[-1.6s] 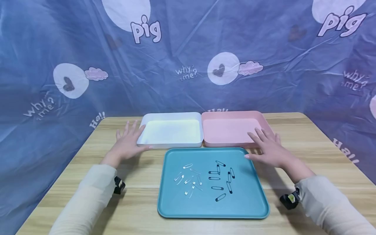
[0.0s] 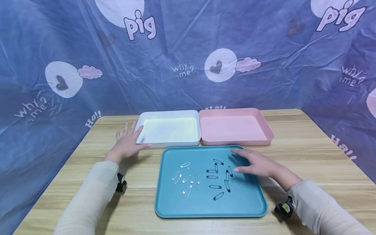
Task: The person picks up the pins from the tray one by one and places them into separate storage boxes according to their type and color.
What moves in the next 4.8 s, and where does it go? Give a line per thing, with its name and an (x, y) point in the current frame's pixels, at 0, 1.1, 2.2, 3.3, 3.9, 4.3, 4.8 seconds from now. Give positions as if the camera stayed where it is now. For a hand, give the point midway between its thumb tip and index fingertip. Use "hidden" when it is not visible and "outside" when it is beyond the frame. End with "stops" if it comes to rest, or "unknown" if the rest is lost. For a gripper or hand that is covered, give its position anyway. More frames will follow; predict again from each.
right hand: (237, 160) (233, 168) (235, 172) (235, 173) (236, 173) (237, 174) (236, 171)

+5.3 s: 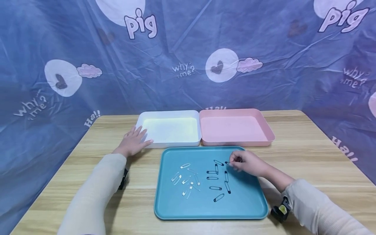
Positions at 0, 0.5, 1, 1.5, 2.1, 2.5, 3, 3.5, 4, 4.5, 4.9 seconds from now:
black safety pin: (229, 163) (224, 154) (218, 149) (212, 145) (208, 139) (202, 136) (196, 132) (191, 130) (186, 130) (181, 128) (178, 130)
right hand: (234, 166) (230, 157) (224, 151) (217, 147) (214, 141) (208, 138) (202, 133) (197, 132) (191, 130) (187, 128) (183, 130)

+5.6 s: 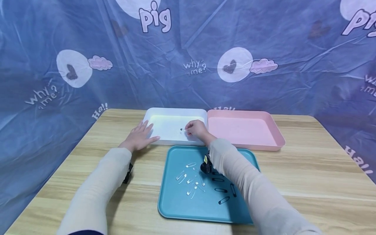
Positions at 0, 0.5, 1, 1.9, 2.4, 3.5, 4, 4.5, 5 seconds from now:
right hand: (189, 131) (188, 131) (188, 131) (188, 130) (189, 130) (197, 137) (204, 141) (212, 147) (222, 154)

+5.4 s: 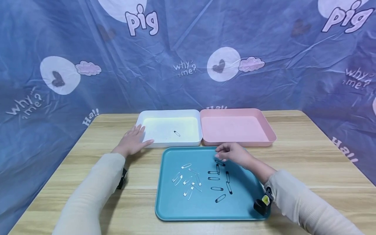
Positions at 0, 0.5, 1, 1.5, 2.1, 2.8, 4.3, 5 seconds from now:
black safety pin: (220, 163) (220, 163) (220, 163) (219, 162) (219, 162) (218, 159) (201, 140) (193, 134)
right hand: (220, 154) (225, 157) (226, 161) (226, 164) (226, 164) (225, 162) (207, 146) (198, 137)

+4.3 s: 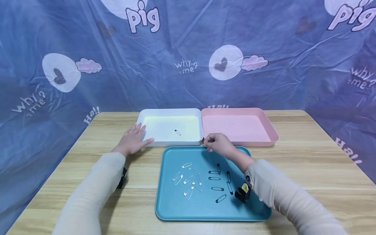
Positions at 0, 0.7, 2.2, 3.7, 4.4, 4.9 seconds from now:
black safety pin: (203, 140) (194, 134) (182, 130) (177, 136) stops
right hand: (208, 146) (200, 136) (187, 131) (185, 132) (183, 132) (188, 131)

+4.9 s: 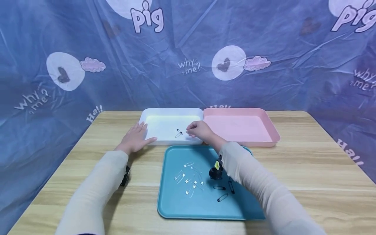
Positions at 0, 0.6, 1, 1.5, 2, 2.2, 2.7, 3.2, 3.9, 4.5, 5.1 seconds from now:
right hand: (190, 131) (199, 136) (206, 140) (215, 146) (221, 154) (224, 157) (230, 166) (233, 173) (236, 176) (237, 176) (235, 173)

